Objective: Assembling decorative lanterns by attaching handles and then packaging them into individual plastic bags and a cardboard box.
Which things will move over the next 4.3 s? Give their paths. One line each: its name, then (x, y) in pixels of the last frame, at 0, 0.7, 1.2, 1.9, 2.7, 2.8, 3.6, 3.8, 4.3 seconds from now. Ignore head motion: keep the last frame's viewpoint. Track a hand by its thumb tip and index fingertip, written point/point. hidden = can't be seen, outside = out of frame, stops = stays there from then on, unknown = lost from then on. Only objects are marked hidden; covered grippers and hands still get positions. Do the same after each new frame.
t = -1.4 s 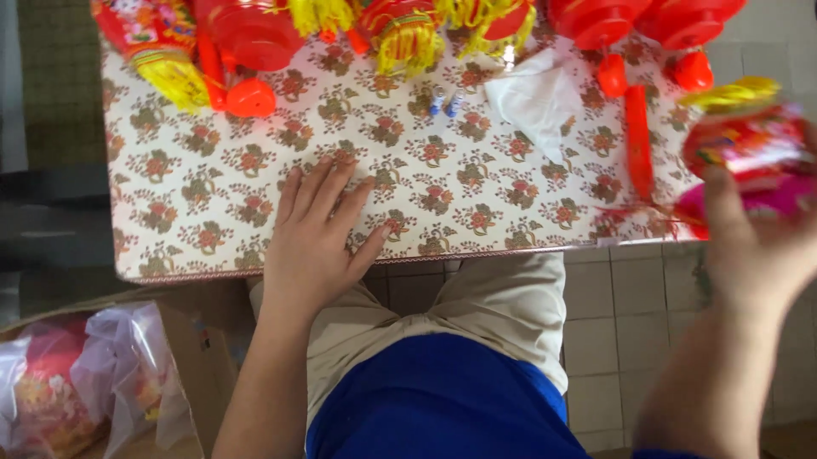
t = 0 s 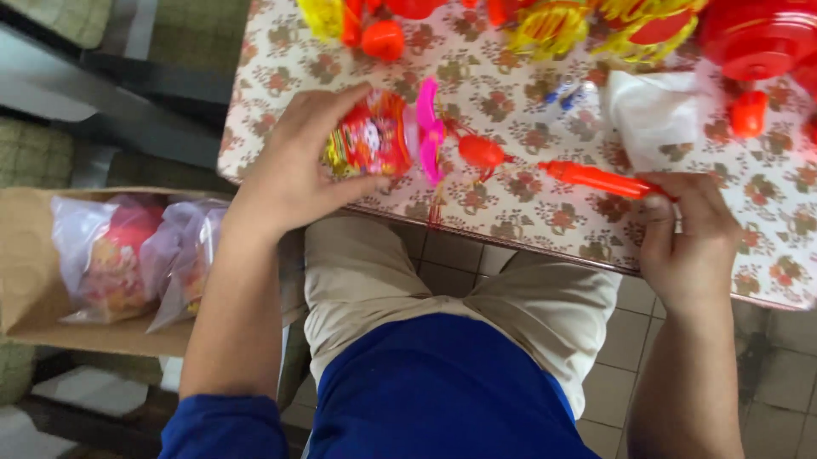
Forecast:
small red lantern with pink top: (380, 135) (358, 122) (363, 127) stops
red-orange tube handle: (605, 181) (580, 182) (580, 188) (566, 200) (568, 196) (563, 198) (555, 196) (552, 197) (546, 191)
left hand: (387, 184)/(373, 91) (359, 164)/(345, 85) (525, 180)/(535, 173) (523, 189)/(521, 169) stops
right hand: (662, 192)/(646, 178) (635, 187)/(612, 175) (632, 180)/(596, 185) (570, 207)/(571, 185) (569, 202)/(571, 177) (579, 195)/(568, 179) (558, 206)/(562, 189) (557, 203)/(559, 182) (551, 201)/(558, 178)

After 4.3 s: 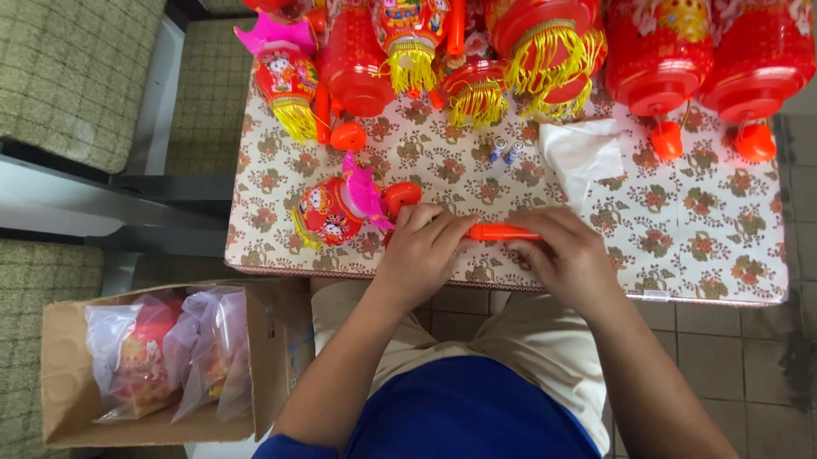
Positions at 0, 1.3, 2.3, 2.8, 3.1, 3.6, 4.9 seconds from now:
red-orange tube handle: (508, 233) (457, 232) (457, 227) (457, 226) (454, 229) (530, 212) (503, 226)
blue and silver battery: (498, 150) (498, 150) (495, 153) (496, 210) (476, 222) (539, 193) hidden
left hand: (480, 242)/(478, 221) (465, 237)/(461, 217) (461, 236)/(465, 214) (471, 239)/(464, 213) (470, 242)/(461, 218) (488, 246)/(473, 200) (475, 236)/(473, 218)
right hand: (508, 243)/(509, 223) (514, 162)/(522, 134) (495, 159)/(509, 120) (488, 217)/(521, 152) (465, 241)/(489, 157) (523, 210)/(513, 193) (492, 239)/(488, 220)

